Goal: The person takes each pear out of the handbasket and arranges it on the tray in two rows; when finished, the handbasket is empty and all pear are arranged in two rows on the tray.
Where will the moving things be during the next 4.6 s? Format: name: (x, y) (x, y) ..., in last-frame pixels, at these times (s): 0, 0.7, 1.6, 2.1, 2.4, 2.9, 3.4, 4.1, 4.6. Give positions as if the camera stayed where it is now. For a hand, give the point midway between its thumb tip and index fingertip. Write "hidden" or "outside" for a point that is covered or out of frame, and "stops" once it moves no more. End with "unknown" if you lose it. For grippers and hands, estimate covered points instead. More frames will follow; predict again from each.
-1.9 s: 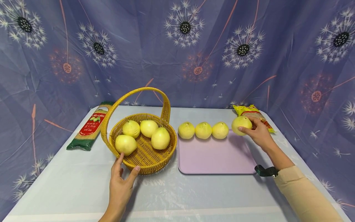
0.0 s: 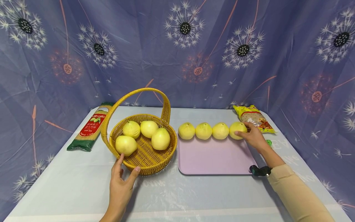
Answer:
right hand: (241, 127) (240, 127) (240, 127) (241, 122) (237, 120) (227, 118) (216, 118) (203, 119) (192, 121)

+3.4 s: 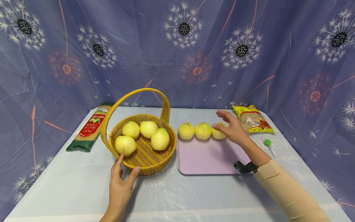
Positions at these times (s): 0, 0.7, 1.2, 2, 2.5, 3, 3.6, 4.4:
right hand: (216, 118) (202, 119) (191, 121) (177, 126) (170, 128) (164, 131) (161, 132) (159, 134)

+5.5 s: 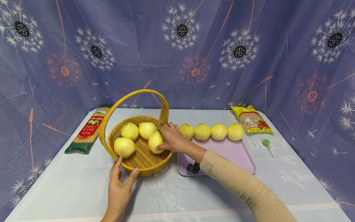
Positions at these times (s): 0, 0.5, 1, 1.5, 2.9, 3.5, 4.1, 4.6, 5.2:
yellow pear: (158, 142) (158, 143) (156, 145) (156, 145) (156, 143) (156, 141) (154, 139) (155, 136) (161, 131)
right hand: (155, 139) (153, 141) (152, 143) (153, 144) (153, 142) (153, 140) (151, 138) (152, 135) (158, 129)

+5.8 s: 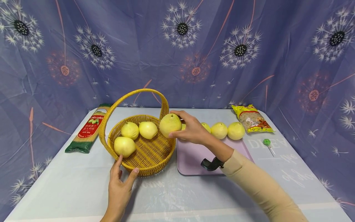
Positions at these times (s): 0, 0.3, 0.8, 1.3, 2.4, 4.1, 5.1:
yellow pear: (170, 126) (176, 125) (182, 127) (186, 131) (189, 141) (188, 149) (188, 151)
right hand: (169, 124) (175, 123) (182, 125) (186, 129) (189, 139) (188, 147) (188, 148)

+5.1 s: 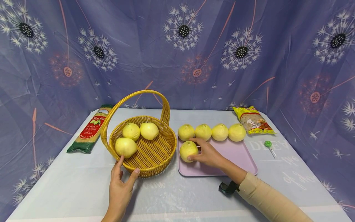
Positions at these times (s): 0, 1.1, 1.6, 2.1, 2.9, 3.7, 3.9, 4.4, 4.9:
right hand: (189, 149) (188, 144) (181, 139) (169, 134) (155, 129) (144, 123) (141, 122) (139, 119) (138, 115)

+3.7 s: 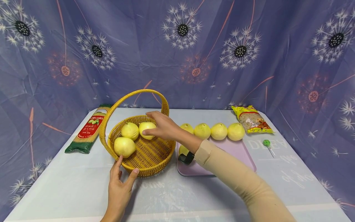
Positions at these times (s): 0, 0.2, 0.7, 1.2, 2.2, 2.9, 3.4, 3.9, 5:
right hand: (143, 123) (140, 122) (137, 118) (137, 115) (138, 125) (140, 128) (140, 132) (143, 134) (140, 135)

